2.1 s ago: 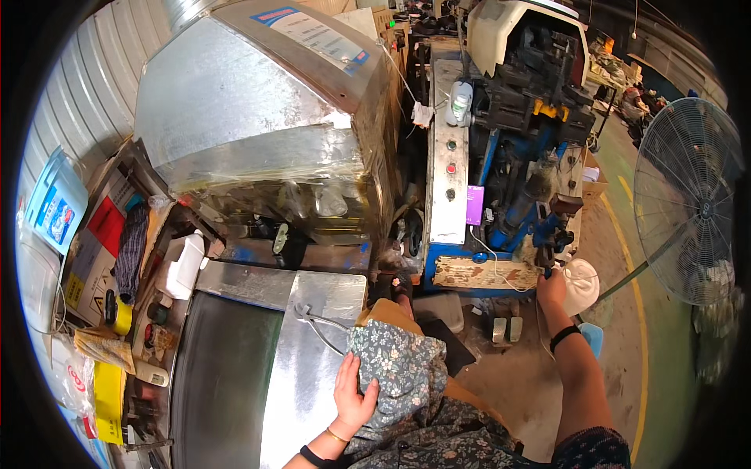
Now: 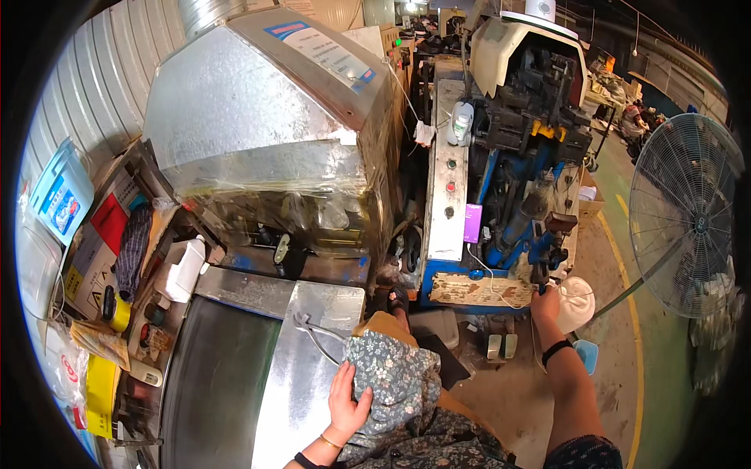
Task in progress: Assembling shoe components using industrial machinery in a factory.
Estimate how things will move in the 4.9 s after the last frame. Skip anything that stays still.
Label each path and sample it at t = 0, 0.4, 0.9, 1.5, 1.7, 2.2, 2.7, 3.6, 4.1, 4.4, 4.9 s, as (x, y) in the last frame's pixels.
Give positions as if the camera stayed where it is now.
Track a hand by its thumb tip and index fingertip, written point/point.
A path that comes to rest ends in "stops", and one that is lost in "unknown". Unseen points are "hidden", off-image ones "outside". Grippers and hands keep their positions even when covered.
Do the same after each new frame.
black ankle boot with white insole: hidden hidden hidden hidden hidden outside outside (389, 405) (398, 398) (397, 407) (396, 407)
left hand: (369, 390)/(353, 369) (369, 389)/(353, 368) (370, 389)/(354, 367) (373, 388)/(357, 367) (369, 394)/(353, 372) outside outside/(222, 465) (392, 378)/(371, 341) (391, 362)/(378, 334) (387, 376)/(368, 351) (357, 370)/(365, 346)
right hand: (536, 292)/(545, 290) (536, 293)/(544, 293) (536, 292)/(545, 291) (539, 293)/(547, 292) (532, 284)/(540, 278) (344, 288)/(358, 274) (490, 315)/(494, 296) (373, 365)/(367, 349) (421, 385)/(415, 377) (415, 373)/(401, 386) (413, 406)/(415, 373)

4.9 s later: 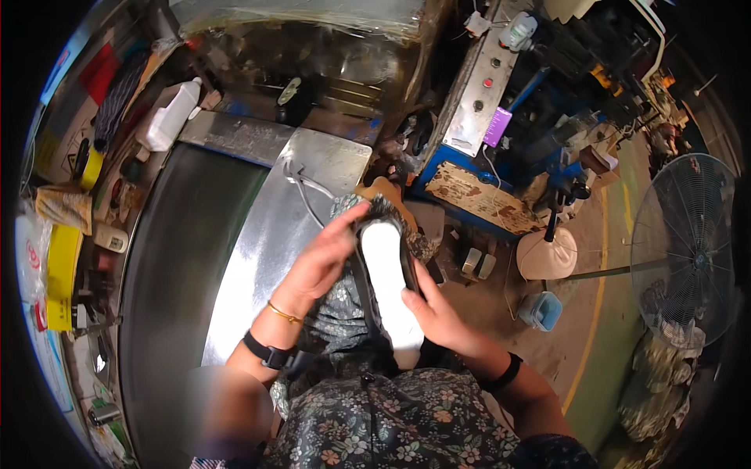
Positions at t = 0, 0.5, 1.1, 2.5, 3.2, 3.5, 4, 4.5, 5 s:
black ankle boot with white insole: (388, 287) (359, 290) (371, 295) (405, 298) (321, 101) stops
left hand: (352, 232)/(364, 207) (349, 285)/(321, 254) (362, 214)/(384, 216) (317, 208)/(304, 190) (318, 215)/(309, 197) (313, 211)/(306, 194) (307, 213)/(301, 196) stops
right hand: (403, 293)/(412, 253) (368, 295)/(391, 252) (400, 278)/(403, 251) (480, 278)/(466, 269) (345, 191)/(341, 183) (514, 209)/(520, 201) (532, 216)/(528, 224) (534, 217)/(537, 222) (534, 216)/(539, 221)

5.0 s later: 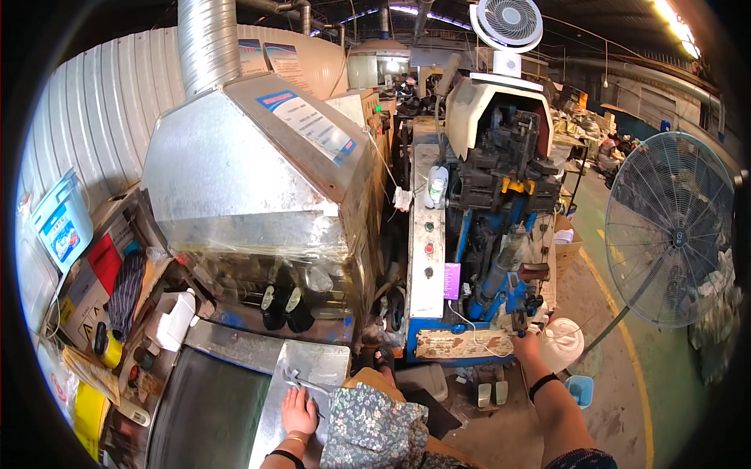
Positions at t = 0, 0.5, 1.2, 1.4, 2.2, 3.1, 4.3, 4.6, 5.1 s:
black ankle boot with white insole: hidden hidden hidden hidden hidden hidden outside outside (367, 448)
right hand: (512, 338)/(520, 338) (514, 337)/(521, 338) (513, 337)/(520, 337) (514, 337)/(521, 337) (513, 337)/(520, 338) (513, 336)/(521, 337) (469, 359)/(466, 348) (454, 381)/(449, 373) (360, 418)/(354, 401)

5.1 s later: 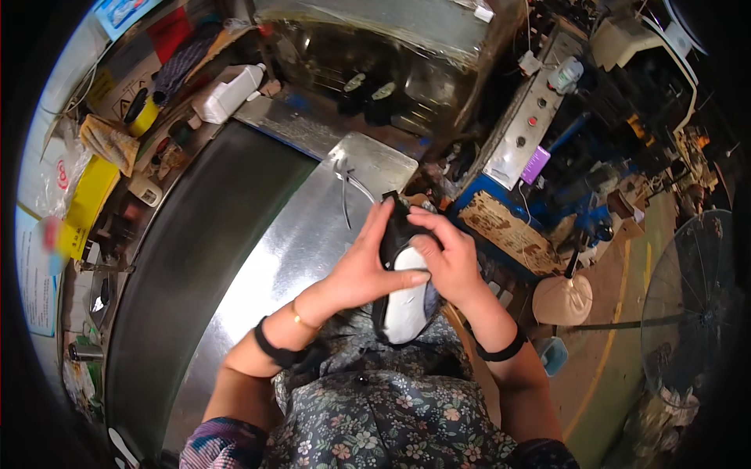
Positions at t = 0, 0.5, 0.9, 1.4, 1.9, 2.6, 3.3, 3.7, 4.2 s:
black ankle boot with white insole: (405, 276) (411, 271) (418, 278) (416, 289) (419, 280) (427, 287) (424, 284) (424, 284) (413, 294)
left hand: (415, 285)/(392, 206) (421, 285)/(404, 218) (423, 246)/(415, 197) (418, 250)/(405, 217) (418, 251)/(402, 215) (427, 258)/(408, 220) (423, 255)/(406, 217) (418, 253)/(401, 214) (410, 259)/(391, 219)
right hand: (417, 234)/(420, 212) (415, 273)/(416, 233) (438, 286)/(434, 275) (443, 263)/(415, 270) (449, 276)/(456, 253) (450, 314)/(454, 306) (450, 289)/(446, 278) (450, 287)/(446, 283) (440, 265)/(422, 265)

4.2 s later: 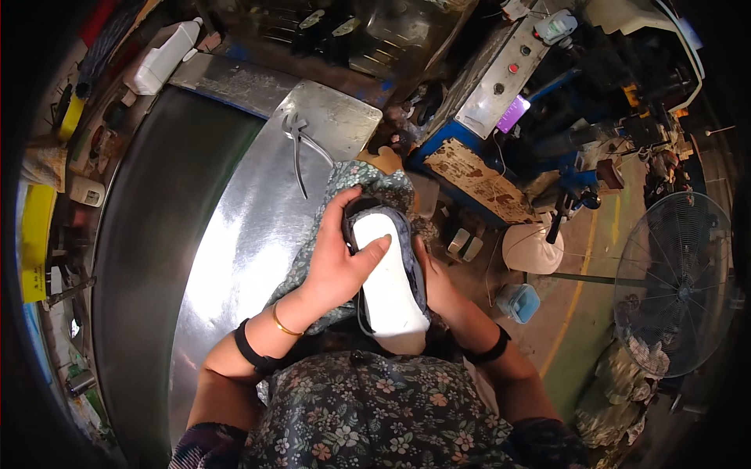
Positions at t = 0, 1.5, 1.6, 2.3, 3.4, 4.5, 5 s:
black ankle boot with white insole: (386, 276) (361, 280) (361, 278) (368, 281) (403, 279) (370, 58) (370, 58)
left hand: (381, 240)/(355, 191) (353, 192)/(378, 186) (358, 178)/(388, 182) (383, 220)/(390, 194) (308, 184)/(299, 160) (306, 184)/(301, 163) (301, 178)/(297, 159)
right hand: (415, 239)/(393, 234) (385, 276)/(400, 236) (388, 273)/(396, 236) (393, 227)/(382, 199) (473, 274)/(450, 262) (459, 196)/(458, 188) (534, 214)/(541, 220)

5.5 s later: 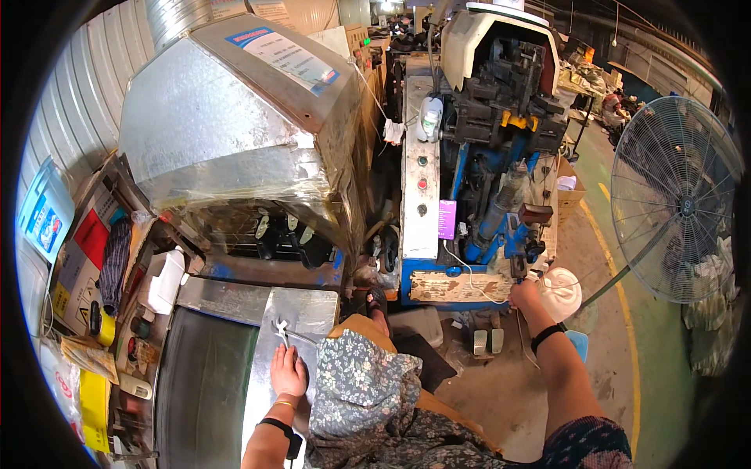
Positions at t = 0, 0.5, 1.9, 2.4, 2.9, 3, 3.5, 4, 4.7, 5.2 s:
right hand: (511, 287)/(512, 293) (514, 286)/(519, 293) (513, 287)/(521, 286) (514, 286)/(522, 285) (514, 286)/(522, 287) (513, 286)/(522, 286) (513, 286)/(522, 286) (516, 287)/(523, 287) (533, 276)/(538, 271) (523, 274)/(528, 269)

